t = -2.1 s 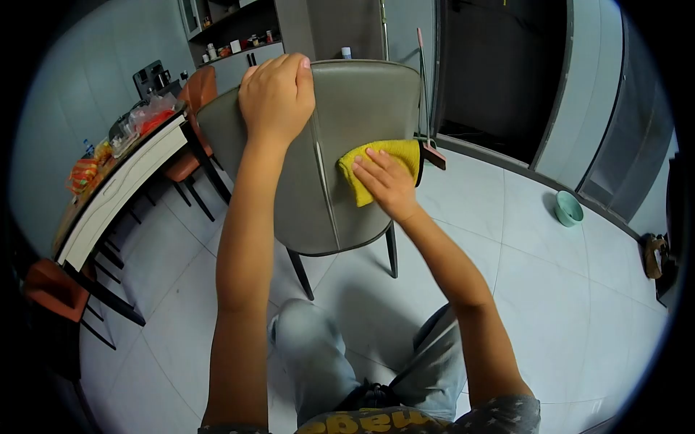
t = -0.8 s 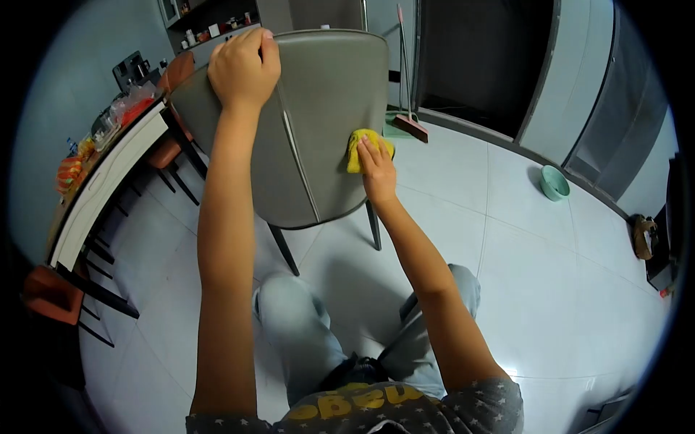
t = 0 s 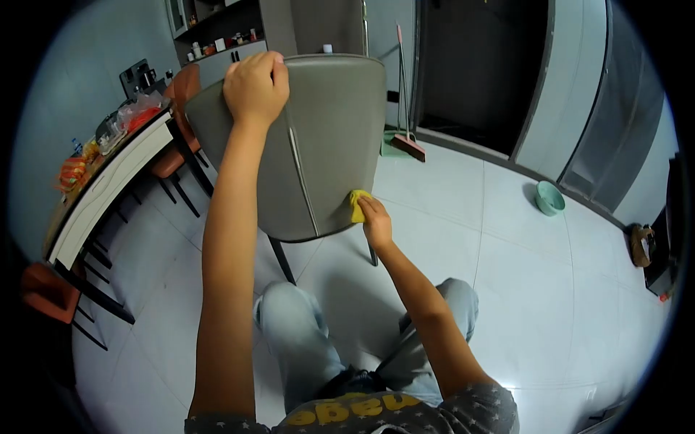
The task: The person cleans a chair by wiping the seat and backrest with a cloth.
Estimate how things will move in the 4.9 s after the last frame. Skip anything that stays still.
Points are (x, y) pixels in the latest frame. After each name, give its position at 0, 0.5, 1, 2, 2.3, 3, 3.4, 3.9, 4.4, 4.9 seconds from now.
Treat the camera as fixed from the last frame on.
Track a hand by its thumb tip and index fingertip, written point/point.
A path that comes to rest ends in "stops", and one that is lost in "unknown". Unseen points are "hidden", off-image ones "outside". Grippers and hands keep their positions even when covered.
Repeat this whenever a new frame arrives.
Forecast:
yellow cleaning cloth: (361, 206) (335, 129) (352, 132) (321, 161) (336, 231) (337, 211) (333, 161) (341, 216) (349, 199) (358, 133)
grey leather chair: (300, 149) (295, 142) (296, 145) (289, 140) (289, 140) (291, 144) (289, 146) (292, 142) (287, 143) (283, 143)
left hand: (279, 59)/(277, 62) (278, 58)/(276, 64) (279, 58)/(277, 67) (283, 108)/(280, 75) (281, 176)/(284, 150) (280, 231)/(288, 221) (280, 240)/(301, 230) (287, 239)/(300, 230) stops
right hand: (363, 212)/(357, 196) (327, 134)/(322, 121) (355, 136)/(351, 115) (309, 169)/(298, 152) (336, 235)/(330, 222) (328, 216)/(323, 205) (325, 167)/(317, 152) (340, 222)/(329, 211) (344, 204)/(337, 190) (358, 140)/(359, 119)

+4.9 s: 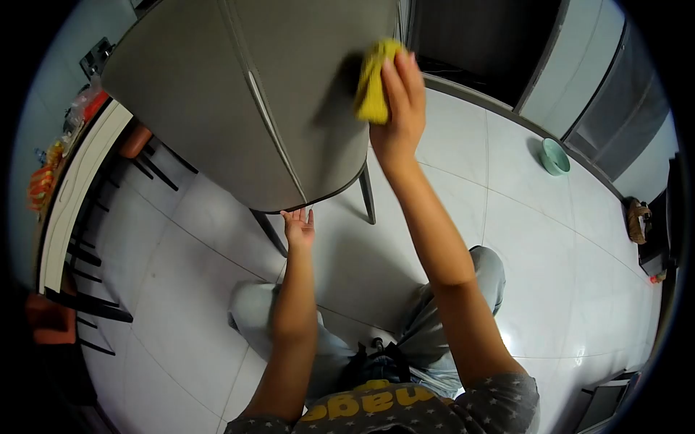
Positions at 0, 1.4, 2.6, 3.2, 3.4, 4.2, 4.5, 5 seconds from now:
yellow cleaning cloth: (378, 82) (363, 114) (337, 192) (328, 191) (340, 211) (361, 205) (378, 219) (253, 38)
grey leather chair: (261, 98) (275, 90) (279, 90) (262, 92) (262, 89) (259, 89) (227, 123) (156, 193)
left hand: (278, 210)/(291, 199) (280, 208)/(291, 197) (280, 206)/(291, 196) (279, 204)/(292, 193) (278, 206)/(289, 195) (275, 207)/(284, 199) (237, 227)/(242, 220) (112, 149)/(88, 78)
right hand: (376, 92)/(383, 61) (366, 123)/(358, 98) (333, 199)/(322, 186) (319, 203)/(311, 187) (338, 214)/(327, 201) (366, 215)/(362, 196) (382, 227)/(379, 202) (276, 88)/(243, 0)

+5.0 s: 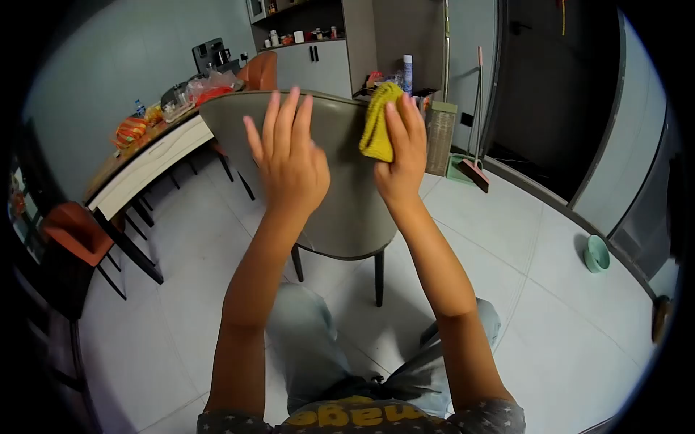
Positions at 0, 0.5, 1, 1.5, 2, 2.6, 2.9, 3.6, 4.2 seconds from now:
yellow cleaning cloth: (381, 122) (394, 152) (377, 146) (368, 138) (374, 126) (368, 125) (382, 134) (405, 150) (388, 159)
grey leather chair: (320, 174) (333, 169) (331, 169) (325, 166) (333, 165) (334, 167) (339, 163) (351, 164) (345, 164)
left hand: (301, 143)/(305, 104) (307, 104)/(317, 97) (303, 105)/(315, 98) (302, 102)/(314, 95) (303, 106)/(313, 99) (303, 107)/(312, 100) (303, 110)/(311, 99) (310, 109)/(319, 88) (333, 110)/(343, 102)
right hand: (384, 149)/(383, 104) (384, 168)/(379, 139) (365, 156)/(359, 130) (363, 156)/(354, 118) (380, 151)/(368, 106) (374, 149)/(358, 105) (377, 160)/(374, 120) (399, 171)/(395, 135) (378, 174)/(374, 144)

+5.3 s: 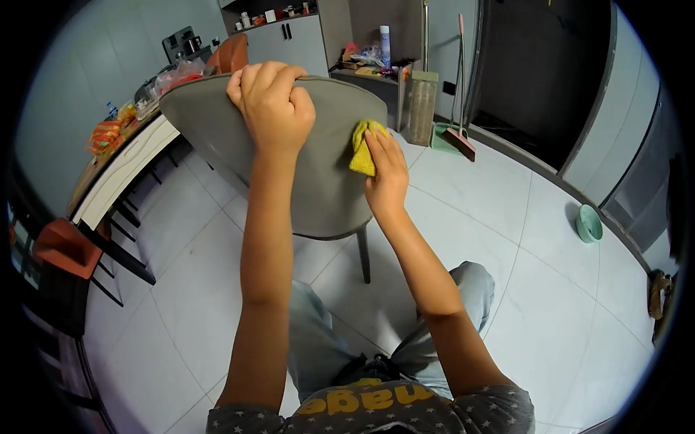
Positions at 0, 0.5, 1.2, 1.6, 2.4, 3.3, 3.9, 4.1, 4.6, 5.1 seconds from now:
yellow cleaning cloth: (368, 148) (367, 165) (369, 178) (340, 138) (332, 184) (349, 237) (341, 185) (361, 235) (388, 251) (395, 241)
grey leather chair: (300, 155) (298, 154) (300, 155) (292, 158) (290, 155) (293, 154) (288, 148) stops
left hand: (289, 86)/(302, 78) (288, 87)/(303, 77) (289, 88)/(303, 78) (280, 87)/(298, 73) (273, 91)/(295, 73) (276, 91)/(296, 76) (258, 99)/(285, 73) (250, 148)/(253, 112) (354, 306)/(355, 304) (367, 239)/(370, 232)
right hand: (376, 168)/(368, 134) (377, 181)/(369, 153) (377, 189)/(369, 166) (325, 154)/(314, 131) (315, 200)/(307, 188) (353, 252)/(339, 236) (332, 200)/(315, 184) (368, 245)/(350, 235) (397, 253)/(379, 242) (403, 235)/(398, 224)

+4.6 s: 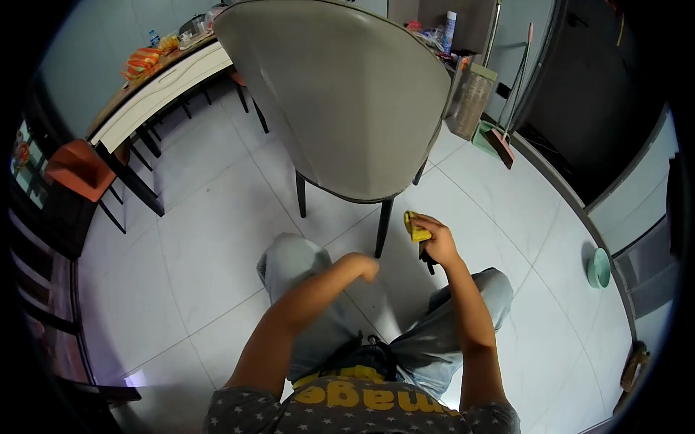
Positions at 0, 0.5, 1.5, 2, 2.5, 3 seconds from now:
left hand: (366, 280)/(366, 278) (403, 215)/(408, 208) (414, 212)/(412, 203) (412, 211)/(410, 206) (400, 210)/(397, 204) (392, 217)/(394, 192)
right hand: (428, 238)/(413, 221) (439, 220)/(436, 208) (434, 225)/(424, 215) (432, 227)/(426, 216) (435, 225)/(429, 216) (438, 226)/(432, 216)

